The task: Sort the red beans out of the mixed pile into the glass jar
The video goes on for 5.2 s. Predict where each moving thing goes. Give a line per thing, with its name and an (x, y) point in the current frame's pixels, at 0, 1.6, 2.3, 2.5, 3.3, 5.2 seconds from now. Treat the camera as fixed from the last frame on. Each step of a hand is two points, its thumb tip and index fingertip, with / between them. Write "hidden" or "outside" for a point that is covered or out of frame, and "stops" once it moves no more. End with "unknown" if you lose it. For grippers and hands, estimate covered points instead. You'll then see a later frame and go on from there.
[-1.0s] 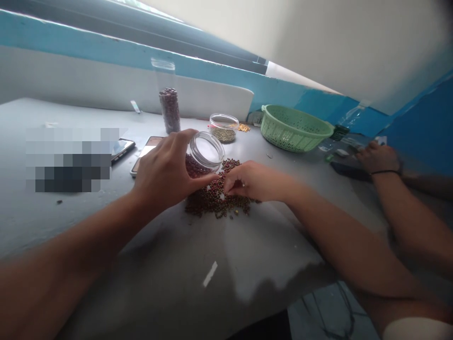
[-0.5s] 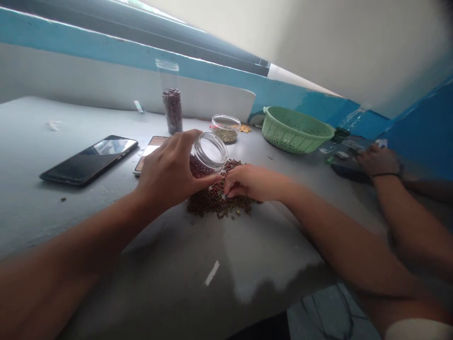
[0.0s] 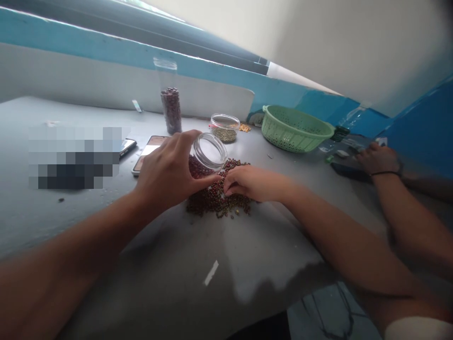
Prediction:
wide-mouth glass jar with red beans: (205, 160) (213, 178) (222, 178) (205, 162) (202, 159) (201, 157)
left hand: (219, 178)/(200, 134) (222, 200)/(220, 155) (223, 201)/(224, 153) (222, 180)/(197, 131) (221, 167)/(204, 140) (215, 175)/(191, 130)
right hand: (228, 194)/(227, 198) (244, 175)/(228, 162) (251, 168)/(220, 147) (218, 200)/(205, 153) (213, 183)/(208, 146) (271, 172)/(262, 173)

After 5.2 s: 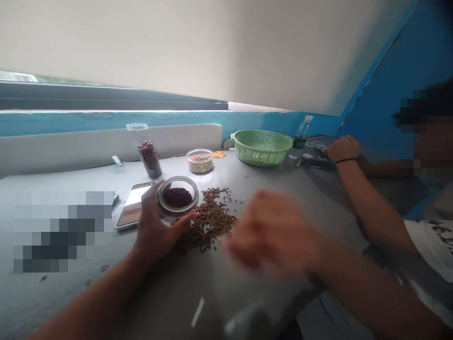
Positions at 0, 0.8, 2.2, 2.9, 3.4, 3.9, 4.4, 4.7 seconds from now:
wide-mouth glass jar with red beans: (177, 200) (185, 204) (191, 210) (191, 210) (191, 210) (189, 207) (185, 203) (186, 203)
left hand: (194, 212)/(164, 181) (199, 220)/(173, 182) (202, 223)/(180, 186) (201, 223)/(181, 186) (200, 223)/(181, 186) (199, 220)/(178, 186) (195, 214)/(173, 182) (197, 216)/(173, 183)
right hand: (238, 199)/(232, 201) (219, 186)/(218, 185) (220, 190)/(220, 191) (219, 188)/(219, 189) (214, 172)/(214, 178) (201, 189)/(196, 192) (215, 185)/(210, 186) (217, 186)/(212, 189)

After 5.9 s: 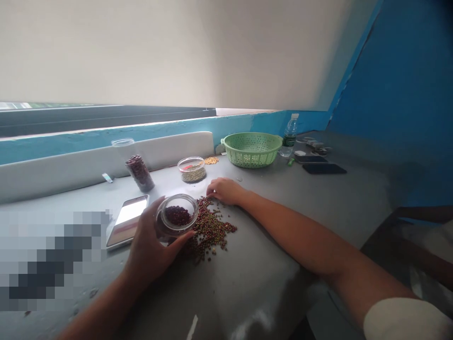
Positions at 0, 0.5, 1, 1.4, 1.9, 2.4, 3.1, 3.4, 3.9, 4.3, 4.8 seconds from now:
right hand: (208, 196)/(208, 197) (209, 193)/(208, 195) (208, 196)/(208, 196) (208, 196)/(209, 196) (209, 194)/(210, 194) (208, 194)/(209, 194) (207, 186)/(209, 187) (185, 196)/(186, 197) (197, 183)/(196, 183) (206, 194)/(208, 195) (178, 196)/(176, 199)

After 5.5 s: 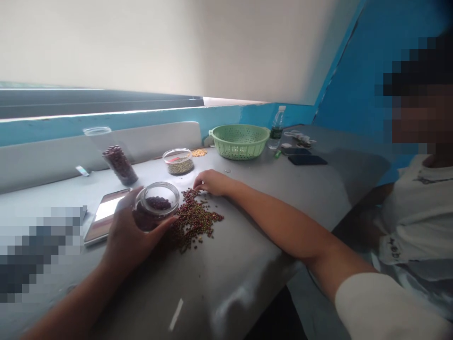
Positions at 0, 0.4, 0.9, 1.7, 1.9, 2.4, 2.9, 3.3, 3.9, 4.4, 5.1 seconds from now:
right hand: (196, 191)/(194, 190) (195, 193)/(194, 192) (194, 194)/(195, 194) (177, 169)/(179, 174) (174, 172)/(179, 177) (182, 179)/(182, 180) (196, 197)/(196, 196) (179, 183)/(183, 183) unknown

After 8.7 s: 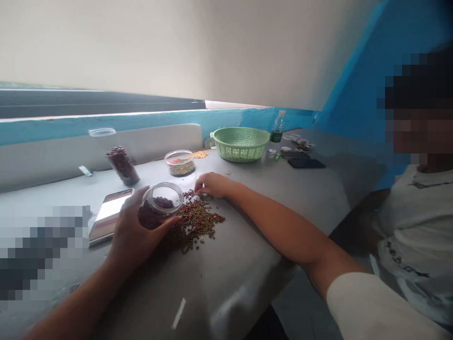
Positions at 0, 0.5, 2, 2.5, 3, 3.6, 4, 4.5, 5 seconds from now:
right hand: (197, 193)/(195, 193) (196, 193)/(196, 194) (170, 195)/(163, 194) (211, 190)/(210, 189) (211, 194)/(210, 193) (183, 186)/(186, 186) (187, 186)/(186, 186) (187, 200)/(189, 200) (189, 197)/(190, 196)

